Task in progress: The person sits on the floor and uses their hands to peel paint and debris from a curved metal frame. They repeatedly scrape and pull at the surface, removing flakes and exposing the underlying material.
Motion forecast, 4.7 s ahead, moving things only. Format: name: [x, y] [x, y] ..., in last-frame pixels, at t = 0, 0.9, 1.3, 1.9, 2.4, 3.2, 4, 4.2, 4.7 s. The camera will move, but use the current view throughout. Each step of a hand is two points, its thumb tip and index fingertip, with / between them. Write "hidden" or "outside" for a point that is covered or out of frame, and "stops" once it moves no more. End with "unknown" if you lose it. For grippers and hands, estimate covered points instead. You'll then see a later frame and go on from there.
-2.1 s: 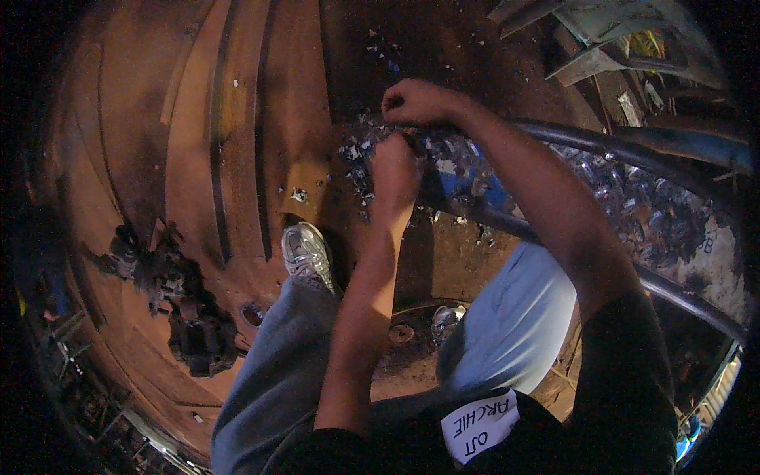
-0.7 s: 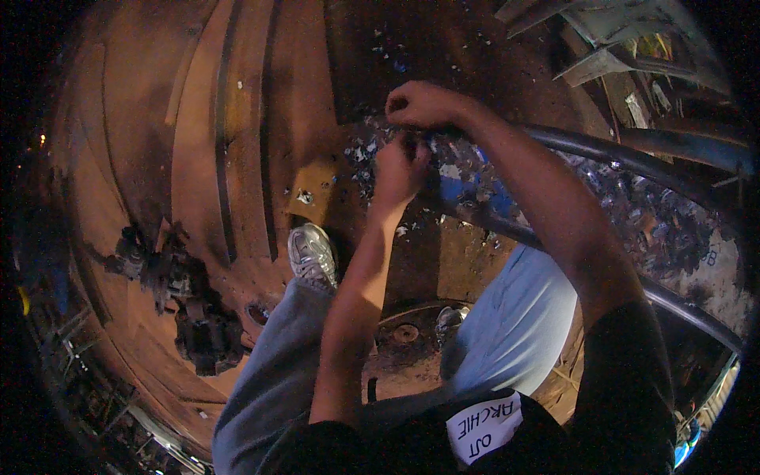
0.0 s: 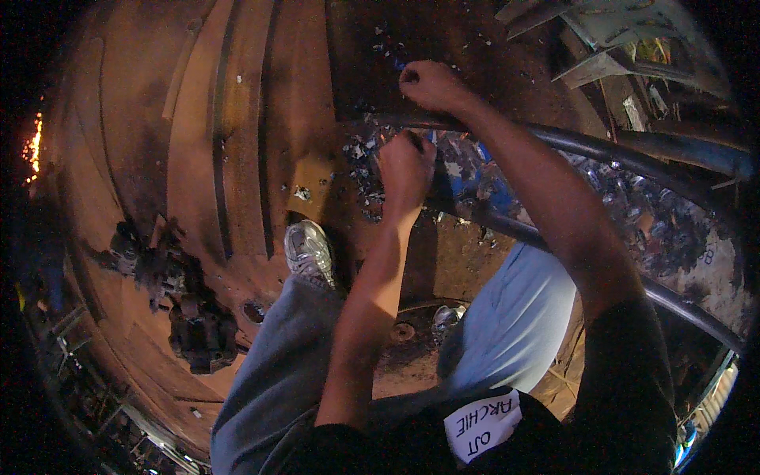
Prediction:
left hand: [427, 142]/[419, 141] [427, 141]/[419, 140] [426, 139]/[421, 141] [422, 146]/[418, 141] [436, 135]/[431, 136] [430, 154]/[423, 145] [414, 169]/[411, 157] [423, 169]/[422, 155] [429, 162]/[428, 154]

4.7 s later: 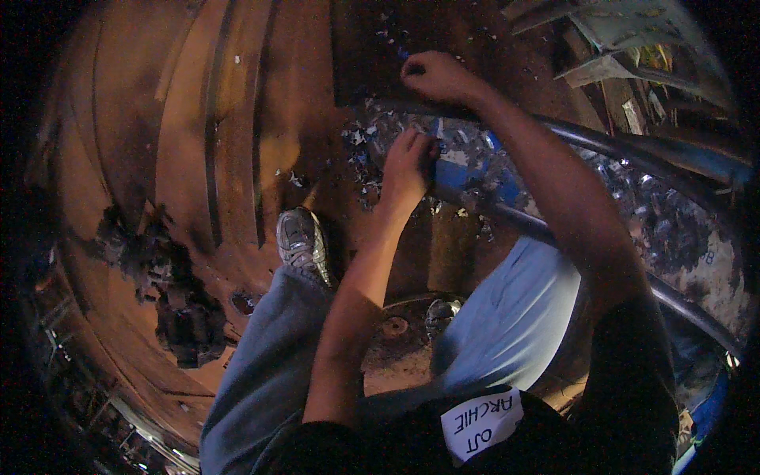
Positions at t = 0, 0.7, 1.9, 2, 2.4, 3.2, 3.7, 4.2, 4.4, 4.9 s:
left hand: [430, 150]/[430, 142] [430, 150]/[420, 140] [428, 142]/[419, 135] [429, 142]/[420, 135] [377, 155]/[369, 155] [421, 149]/[415, 146] [421, 154]/[420, 144] stops

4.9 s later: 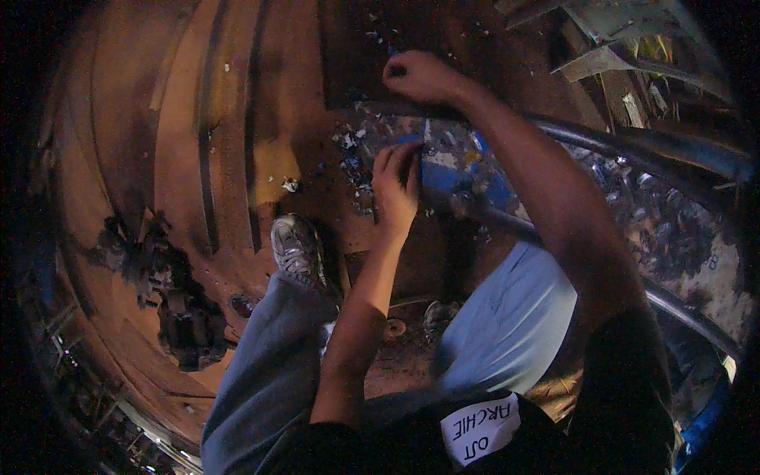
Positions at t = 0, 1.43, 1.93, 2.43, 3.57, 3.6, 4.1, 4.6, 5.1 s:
left hand: [412, 158]/[412, 144] [411, 167]/[413, 148] [415, 169]/[412, 145] [413, 173]/[414, 148] [418, 175]/[415, 150] [418, 174]/[414, 148] [418, 172]/[412, 146] [414, 172]/[412, 147] [418, 153]/[407, 145]

